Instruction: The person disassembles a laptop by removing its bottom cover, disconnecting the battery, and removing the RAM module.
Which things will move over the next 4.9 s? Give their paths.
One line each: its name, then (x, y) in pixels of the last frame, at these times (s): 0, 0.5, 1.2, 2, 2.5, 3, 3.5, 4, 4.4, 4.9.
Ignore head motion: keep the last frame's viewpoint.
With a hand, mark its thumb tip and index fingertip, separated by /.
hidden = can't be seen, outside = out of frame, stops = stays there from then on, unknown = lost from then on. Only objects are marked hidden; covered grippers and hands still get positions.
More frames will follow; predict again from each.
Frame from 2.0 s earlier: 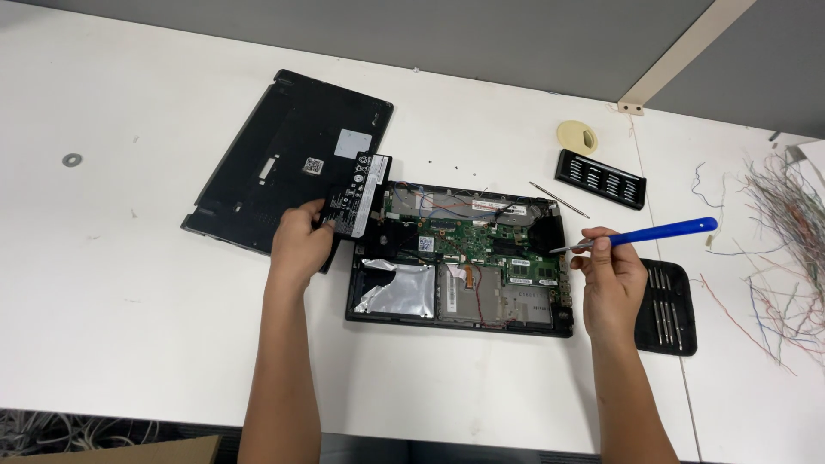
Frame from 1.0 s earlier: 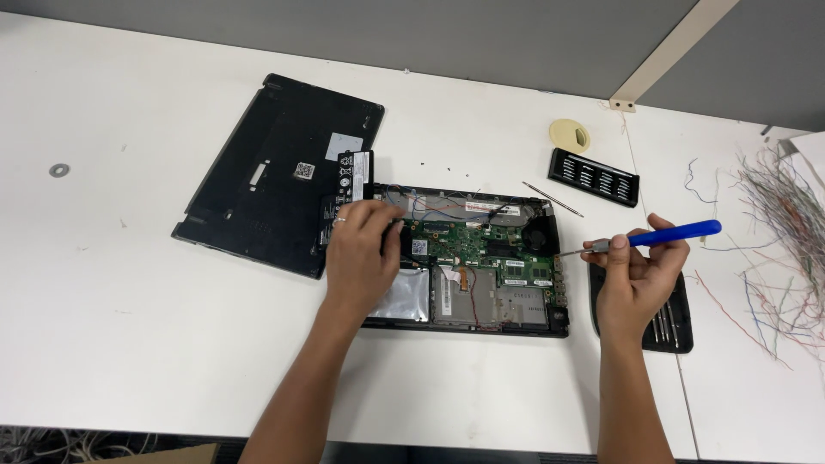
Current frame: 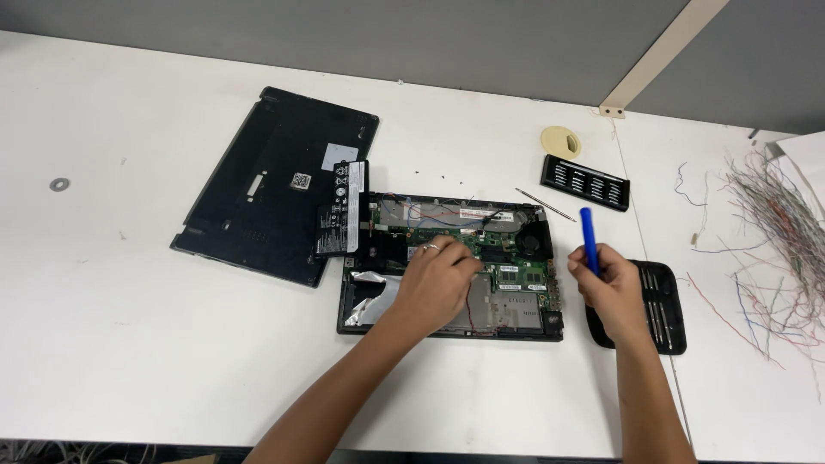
blue-handled screwdriver: (590, 250) (564, 258) (556, 266) (563, 260) (562, 261) (557, 258) stops
left hand: (468, 276)/(476, 268) (500, 300)/(492, 270) (497, 297)/(495, 262) (500, 297)/(498, 265) (500, 298)/(498, 265) (500, 296)/(500, 263) (501, 295)/(499, 263) (504, 297)/(499, 264) (496, 287)/(500, 268) (496, 289)/(499, 271)
right hand: (572, 264)/(571, 261) (547, 277)/(546, 270) (544, 306)/(542, 270) (554, 287)/(549, 272) (552, 286)/(550, 272) (554, 282)/(552, 271) (554, 277)/(550, 270) (548, 279)/(546, 265) (539, 287)/(541, 270) (530, 298)/(537, 274)

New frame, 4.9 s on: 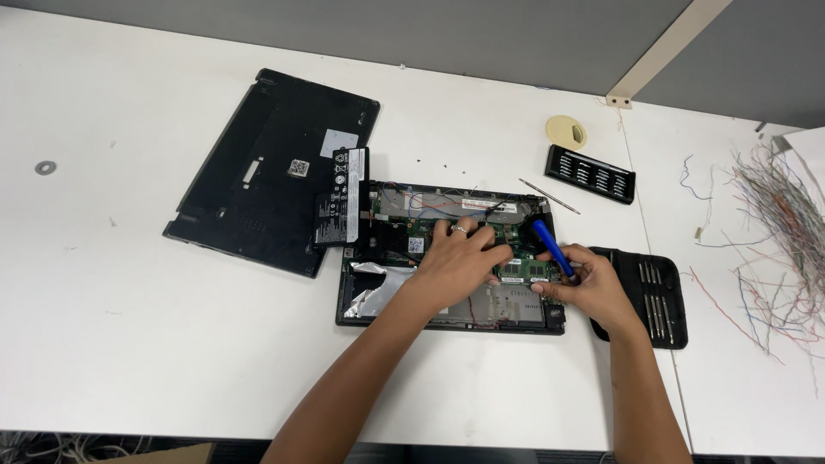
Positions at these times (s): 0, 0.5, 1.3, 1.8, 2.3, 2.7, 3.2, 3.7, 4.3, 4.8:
blue-handled screwdriver: (554, 251) (559, 251) (565, 250) (596, 243) (578, 257) (586, 249) (581, 251) (582, 248) (573, 253) (573, 253)
green RAM module: (525, 271) (527, 270) (529, 267) (546, 245) (529, 271) (476, 207) (415, 135) (422, 136) (429, 132) hidden
left hand: (497, 282)/(500, 263) (499, 284)/(502, 247) (511, 259)/(502, 256) (497, 232)/(502, 223) (510, 265)/(510, 256) (453, 204)/(457, 199) (400, 129)/(397, 126) (409, 153)/(407, 150) (431, 163)/(428, 162) (444, 154)/(443, 154)
right hand: (532, 292)/(539, 267) (537, 287)/(543, 266) (551, 263)/(550, 254) (573, 250)/(572, 244) (555, 267)/(556, 258) (561, 258)/(563, 248) (559, 260)/(557, 250) (560, 258)/(559, 248) (554, 263)/(554, 252) (553, 264)/(553, 253)

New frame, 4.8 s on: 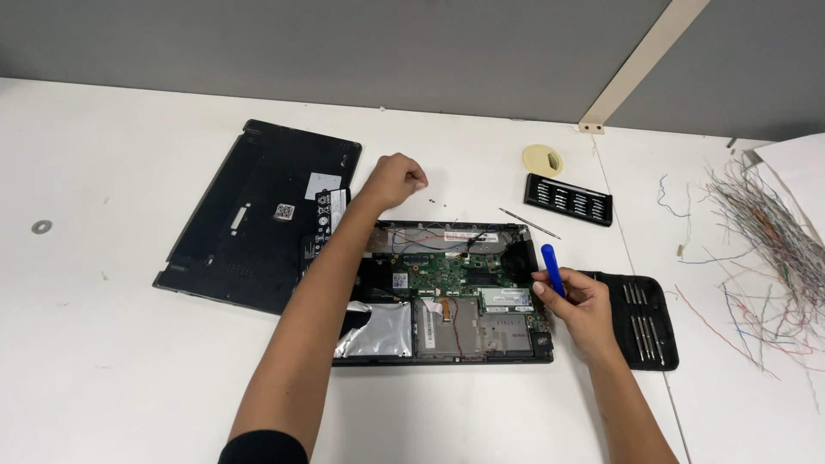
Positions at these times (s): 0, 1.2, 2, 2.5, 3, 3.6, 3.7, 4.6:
blue-handled screwdriver: (554, 276) (556, 274) (557, 275) (556, 276) (554, 276) (554, 278) (553, 278) (590, 265)
left hand: (424, 186)/(424, 185) (430, 207)/(434, 190) (438, 206)/(437, 188) (446, 201)/(444, 195) (447, 193)/(441, 191) (446, 182)/(445, 179) (445, 178)/(445, 176) (432, 270)/(426, 267)
right hand: (536, 288)/(535, 276) (535, 285)/(536, 275) (536, 285)/(537, 276) (537, 285)/(537, 275) (536, 287)/(536, 276) (535, 289)/(535, 278) (536, 289)/(536, 278) (589, 260)/(566, 266)

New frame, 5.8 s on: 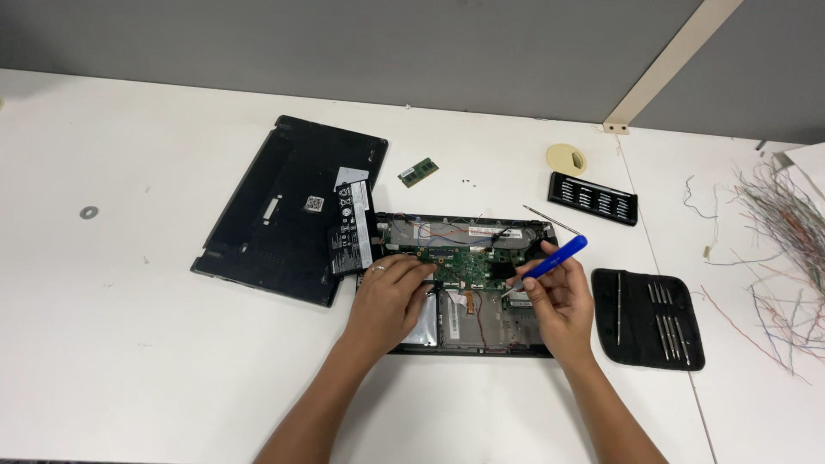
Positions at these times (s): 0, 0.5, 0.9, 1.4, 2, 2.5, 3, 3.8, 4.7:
blue-handled screwdriver: (545, 266) (523, 264) (479, 250) (484, 243) (464, 247) (454, 246) (461, 247) stops
left hand: (425, 288)/(430, 268) (487, 246)/(502, 231) (443, 244)/(454, 232) (445, 242)/(454, 236) (438, 224)/(457, 218) (455, 253)/(467, 231) (462, 254)/(464, 228) (458, 247)/(468, 222) (465, 258)/(465, 231)
right hand: (527, 279)/(542, 246) (498, 287)/(518, 244) (463, 272)/(465, 250) (464, 263)/(468, 246) (452, 269)/(448, 254) (453, 272)/(449, 264) (454, 272)/(447, 262) (457, 269)/(449, 261) (449, 276)/(446, 255)

